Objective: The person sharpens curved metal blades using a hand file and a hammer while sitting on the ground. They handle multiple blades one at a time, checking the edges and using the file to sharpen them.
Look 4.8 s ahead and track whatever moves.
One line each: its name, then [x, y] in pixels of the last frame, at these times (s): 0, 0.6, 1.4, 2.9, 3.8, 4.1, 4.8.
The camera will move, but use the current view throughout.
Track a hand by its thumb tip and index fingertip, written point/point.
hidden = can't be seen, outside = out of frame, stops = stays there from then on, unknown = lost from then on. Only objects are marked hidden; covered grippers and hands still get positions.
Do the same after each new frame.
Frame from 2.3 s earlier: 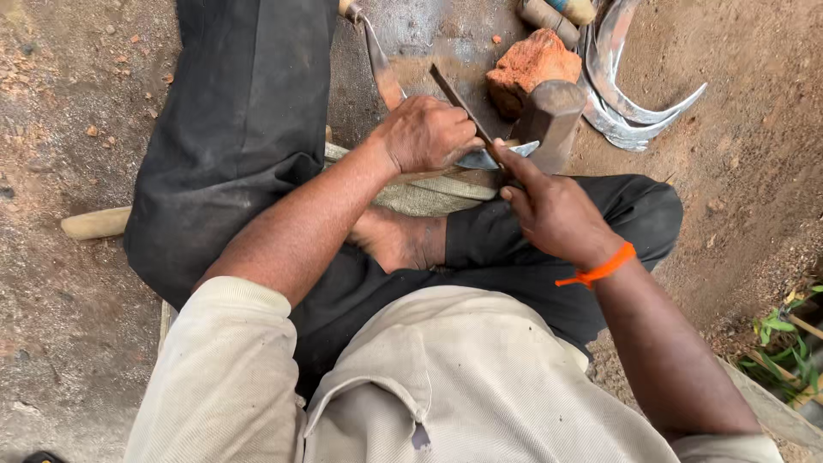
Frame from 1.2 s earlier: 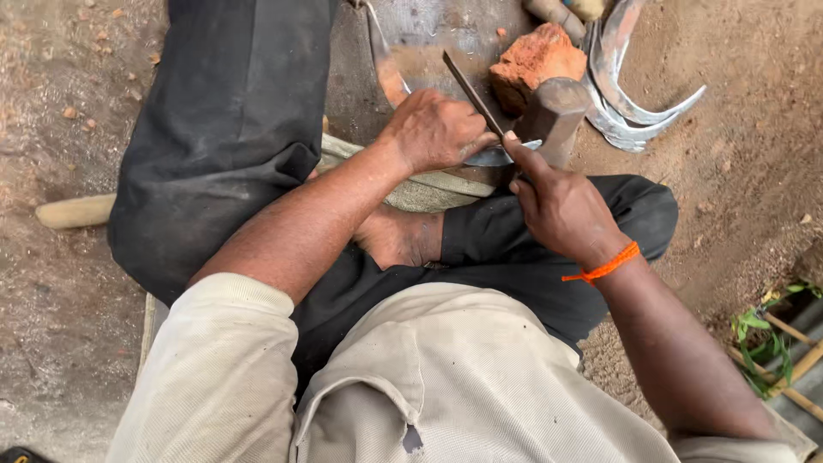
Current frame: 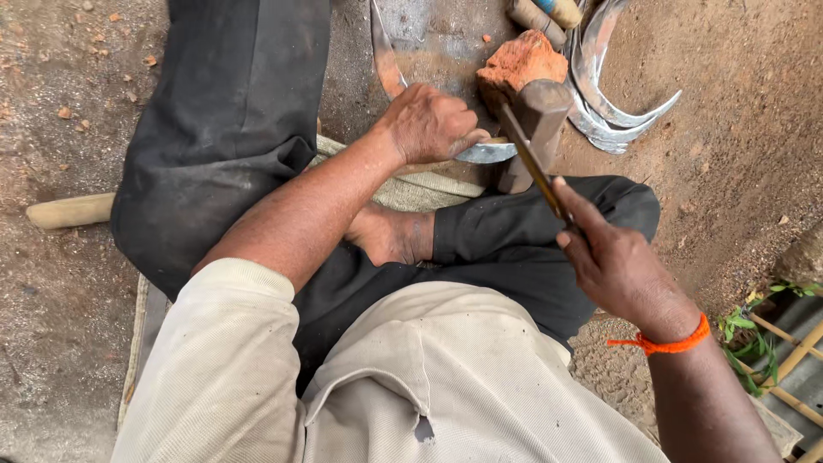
flat metal hand file: [531, 161] [494, 128] [485, 121] [511, 171] [494, 125] [474, 104] [520, 165]
right hand: [569, 236]/[570, 179] [526, 214]/[523, 165] [523, 209]/[519, 156] [541, 255]/[539, 194] [530, 210]/[525, 152] [513, 184]/[506, 136] [557, 259]/[550, 194]

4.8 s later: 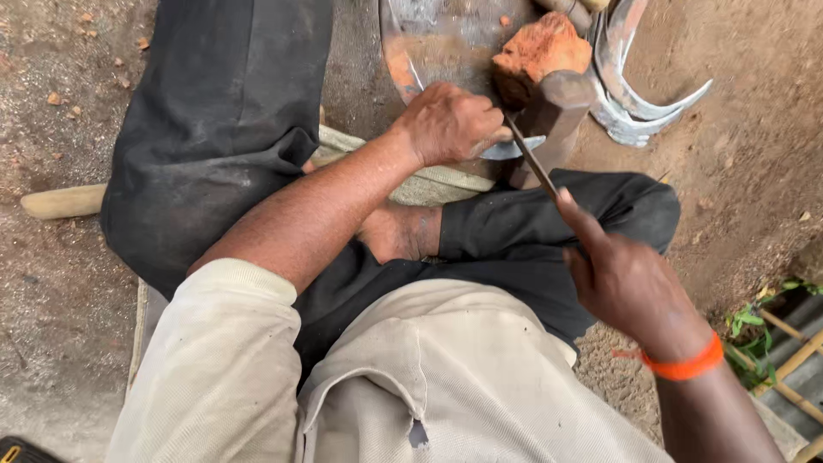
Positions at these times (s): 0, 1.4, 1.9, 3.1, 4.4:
flat metal hand file: [531, 159] [499, 103] [519, 139] [526, 138] [516, 114]
left hand: [502, 133]/[474, 126] [509, 135]/[483, 125] [508, 135]/[481, 125] [513, 131]/[485, 124] [519, 143]/[492, 135]
right hand: [564, 258]/[560, 192] [525, 193]/[528, 133] [543, 231]/[548, 170] [563, 223]/[557, 160] [546, 207]/[545, 148]

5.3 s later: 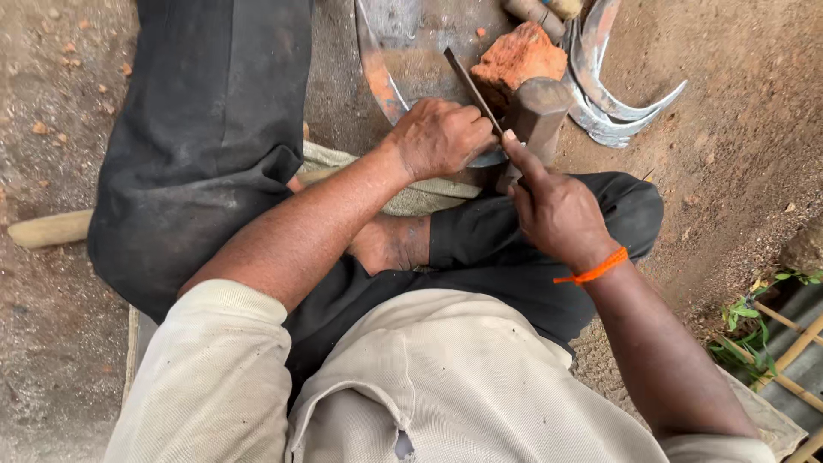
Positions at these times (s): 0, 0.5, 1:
flat metal hand file: [477, 99] [494, 131] [497, 144]
curved sickle blade: [386, 95] [381, 92] [371, 82]
left hand: [493, 142]/[469, 133] [492, 140]/[469, 132] [476, 138]/[465, 135]
right hand: [510, 187]/[509, 131] [523, 216]/[522, 159] [536, 232]/[530, 176]

